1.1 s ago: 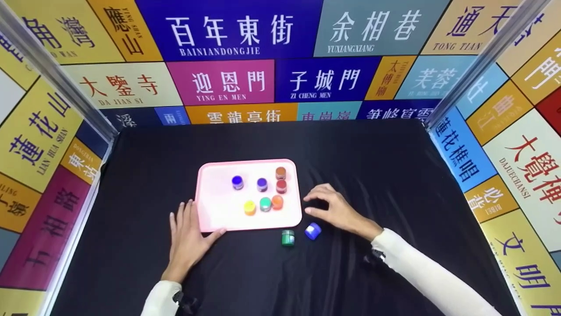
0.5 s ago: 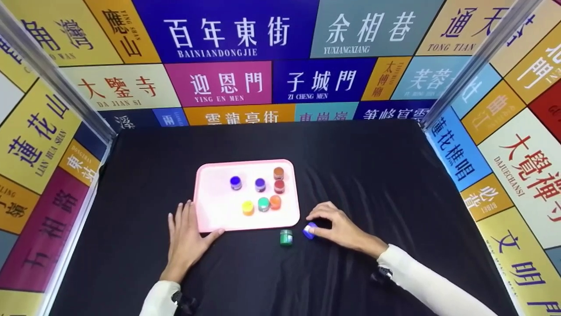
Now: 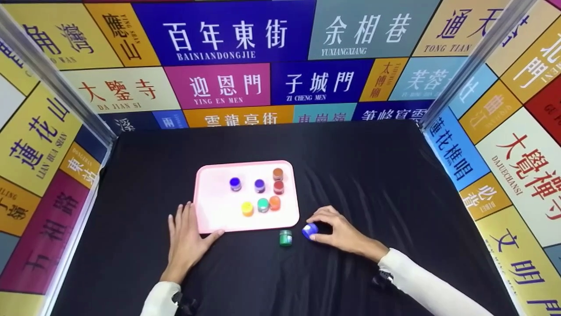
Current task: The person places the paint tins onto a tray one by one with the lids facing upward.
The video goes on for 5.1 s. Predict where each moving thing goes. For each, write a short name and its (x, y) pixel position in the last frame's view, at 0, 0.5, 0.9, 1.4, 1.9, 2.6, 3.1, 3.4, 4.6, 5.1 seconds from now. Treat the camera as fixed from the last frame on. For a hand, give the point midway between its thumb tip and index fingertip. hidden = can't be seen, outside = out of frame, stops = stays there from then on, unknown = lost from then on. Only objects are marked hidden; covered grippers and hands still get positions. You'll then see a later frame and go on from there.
blue paint tin: (310, 230) (310, 229) (310, 228) (310, 224) (306, 215) (293, 209) (290, 207) stops
right hand: (314, 226) (315, 225) (316, 224) (317, 220) (313, 212) (298, 206) (294, 203) (293, 201) (303, 219) (298, 228)

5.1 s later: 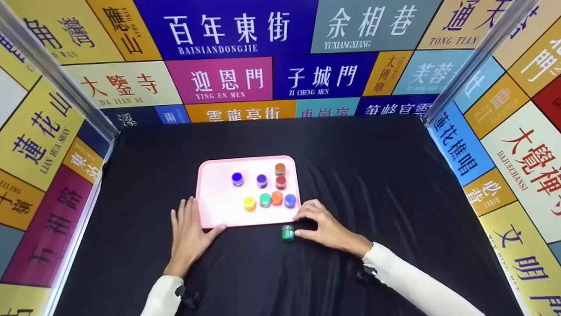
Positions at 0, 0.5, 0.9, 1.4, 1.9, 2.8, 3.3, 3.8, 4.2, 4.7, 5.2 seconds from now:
dark green paint tin: (288, 233) (286, 232) (287, 236) (287, 242) (288, 243) (278, 236) (262, 229) (247, 218) (239, 211) (233, 205) (235, 204)
right hand: (300, 223) (293, 224) (290, 230) (290, 238) (291, 241) (281, 233) (266, 225) (251, 216) (243, 208) (239, 202) (240, 200)

